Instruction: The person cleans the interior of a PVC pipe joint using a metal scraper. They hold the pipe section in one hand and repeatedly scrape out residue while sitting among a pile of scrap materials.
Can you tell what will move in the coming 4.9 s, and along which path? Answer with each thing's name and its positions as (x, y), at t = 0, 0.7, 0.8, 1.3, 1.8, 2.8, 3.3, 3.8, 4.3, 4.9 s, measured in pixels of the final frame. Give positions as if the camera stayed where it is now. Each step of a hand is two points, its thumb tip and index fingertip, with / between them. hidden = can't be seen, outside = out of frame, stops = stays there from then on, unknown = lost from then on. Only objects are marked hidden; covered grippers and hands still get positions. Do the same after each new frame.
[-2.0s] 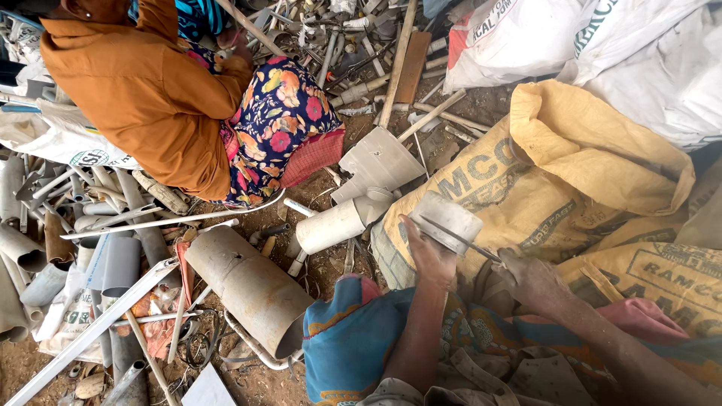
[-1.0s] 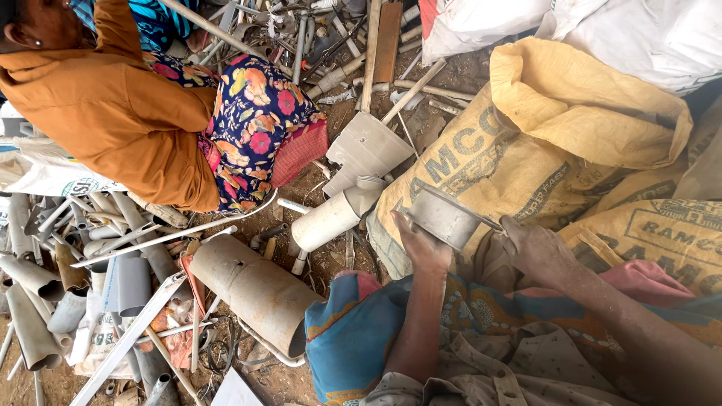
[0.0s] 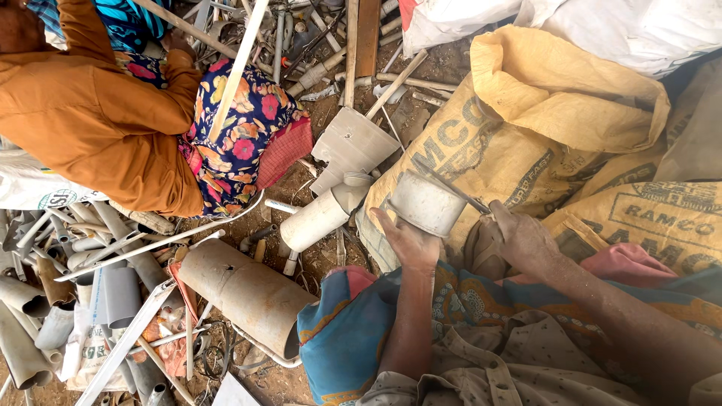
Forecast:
metal scraper blade: (457, 192) (437, 228) (450, 204) (450, 204) (437, 216) (455, 195) (433, 224) (452, 191) stops
left hand: (373, 213)/(411, 184) (372, 211)/(418, 182) (374, 209)/(421, 181) (374, 211)/(420, 182) (373, 211)/(418, 183) (371, 213)/(416, 188) (382, 214)/(411, 188) (390, 220)/(418, 193) (390, 213)/(407, 197) (397, 211)/(413, 200)
right hand: (488, 224)/(498, 216) (471, 244)/(477, 235) (479, 229)/(487, 221) (480, 231)/(487, 222) (474, 237)/(482, 229) (481, 228)/(490, 222) (470, 245)/(478, 235) (480, 229)/(488, 223) (483, 226)/(495, 220) (484, 233)/(494, 229)

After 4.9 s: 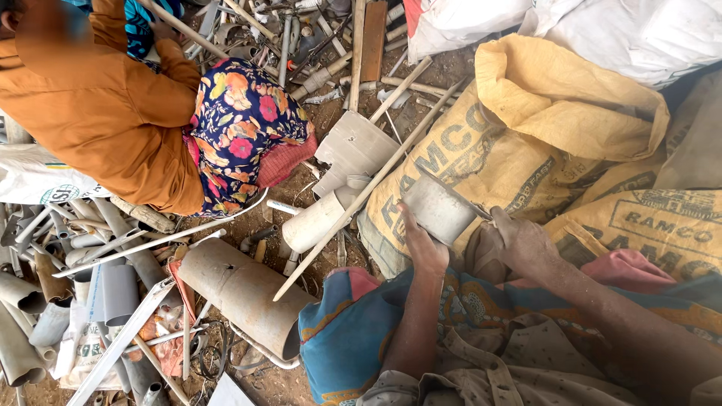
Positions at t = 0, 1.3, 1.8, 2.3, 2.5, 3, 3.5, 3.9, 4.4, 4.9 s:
grey PVC pipe end cap: (439, 209) (441, 207) (411, 205) (446, 206) (437, 205) (448, 212) (432, 218) (444, 219) (429, 209) (425, 212)
metal scraper blade: (456, 194) (471, 172) (432, 208) (480, 182) (503, 150) (516, 208) (462, 231) (460, 228) (449, 237) (463, 231)
left hand: (398, 209)/(414, 199) (398, 209)/(419, 193) (365, 219)/(381, 196) (409, 194)/(416, 196) (458, 210)/(445, 198) (417, 211)/(396, 208) (413, 220)/(404, 228) (434, 226)/(427, 206) (413, 221)/(418, 218) (411, 223)/(414, 220)
right hand: (484, 232)/(495, 228) (494, 207)/(505, 206) (471, 233)/(479, 230) (505, 213)/(514, 212) (507, 196)/(514, 192) (526, 227)/(525, 202) (504, 266)/(490, 238) (481, 253)/(473, 238) (471, 246)/(459, 231) (488, 257)/(467, 237)

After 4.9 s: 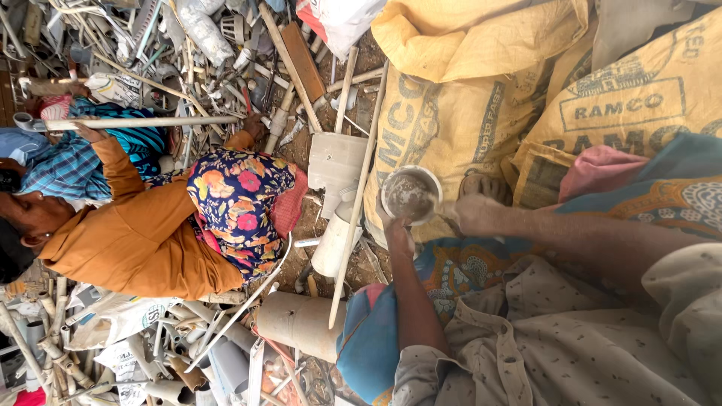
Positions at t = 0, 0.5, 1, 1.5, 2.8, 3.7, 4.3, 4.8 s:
grey PVC pipe end cap: (411, 195) (410, 195) (412, 189) (409, 192) (410, 199) (411, 200) (423, 203) (424, 204)
metal scraper blade: (432, 205) (418, 210) (420, 198) (439, 192) (428, 221) (436, 202) (448, 195) (446, 192)
left hand: (403, 212)/(406, 207) (404, 214)/(411, 211) (406, 212)/(408, 205) (401, 213)/(387, 193) (368, 212)/(381, 192) (363, 213)/(380, 191) (389, 202)/(393, 200) (392, 208)/(405, 202)
right hand: (464, 219)/(441, 208) (448, 221)/(432, 216) (450, 212)/(437, 205) (470, 210)/(445, 203) (465, 203)/(442, 188) (460, 213)/(458, 210) (475, 217)/(473, 210) (466, 213)/(458, 213)

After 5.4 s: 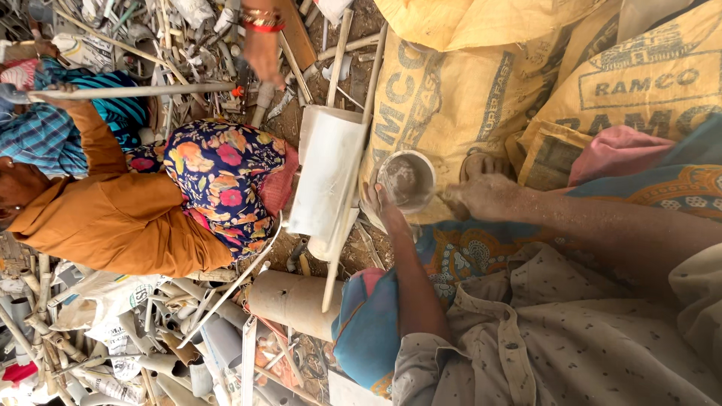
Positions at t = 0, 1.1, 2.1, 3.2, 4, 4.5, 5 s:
metal scraper blade: (435, 196) (439, 198) (424, 212) (445, 205) (450, 171) (444, 163) (442, 194)
left hand: (377, 186)/(366, 182) (380, 183)/(381, 170) (404, 184)/(402, 171) (408, 178)/(404, 166) (400, 177)/(393, 165) (405, 178)/(396, 164) (382, 183)/(376, 178)
right hand: (473, 196)/(448, 189) (472, 201)/(460, 191) (468, 222)/(453, 208) (487, 214)/(482, 210) (479, 181)/(468, 172) (476, 176)/(466, 159) (472, 198)/(463, 194)

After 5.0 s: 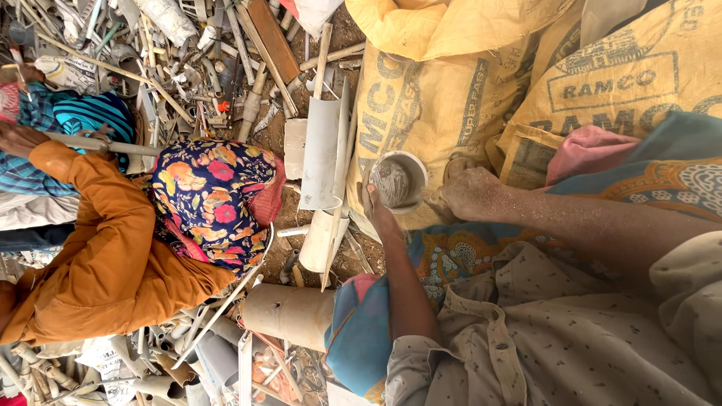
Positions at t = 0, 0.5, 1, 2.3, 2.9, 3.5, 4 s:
metal scraper blade: (429, 194) (432, 163) (425, 197) (412, 189) (401, 172) (409, 168) (415, 190)
left hand: (369, 186)/(363, 181) (374, 185)/(367, 177) (385, 180)/(373, 171) (367, 187)/(362, 176) (365, 178)/(360, 169) (372, 180)/(365, 170) (368, 193)/(362, 180)
right hand: (459, 197)/(450, 193) (462, 178)/(453, 160) (468, 206)/(467, 192) (446, 201)/(427, 185) (434, 197)/(435, 179) (438, 198)/(442, 185) (462, 203)/(445, 191)

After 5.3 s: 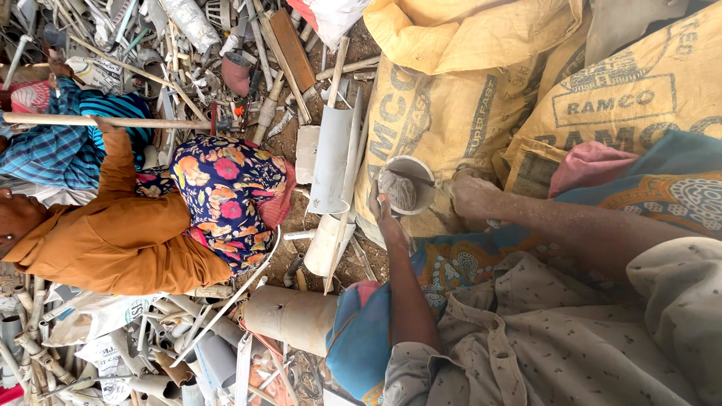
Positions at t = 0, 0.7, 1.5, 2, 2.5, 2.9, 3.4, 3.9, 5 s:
metal scraper blade: (419, 180) (410, 200) (429, 186) (429, 176) (439, 183) (442, 177) (442, 175) (430, 199) (422, 206)
left hand: (380, 192)/(374, 179) (374, 199)/(369, 185) (377, 199)/(373, 185) (394, 192)/(389, 175) (397, 192)/(394, 174) (397, 192)/(393, 174) (396, 190)/(391, 173) (396, 190)/(390, 173) (392, 194)/(387, 178)
right hand: (458, 204)/(437, 195) (459, 212)/(444, 201) (462, 210)/(451, 197) (464, 188)/(448, 175) (467, 198)/(458, 196) (469, 193)/(455, 184) (473, 190)/(468, 189) (467, 206)/(464, 205) (464, 213)/(460, 212)

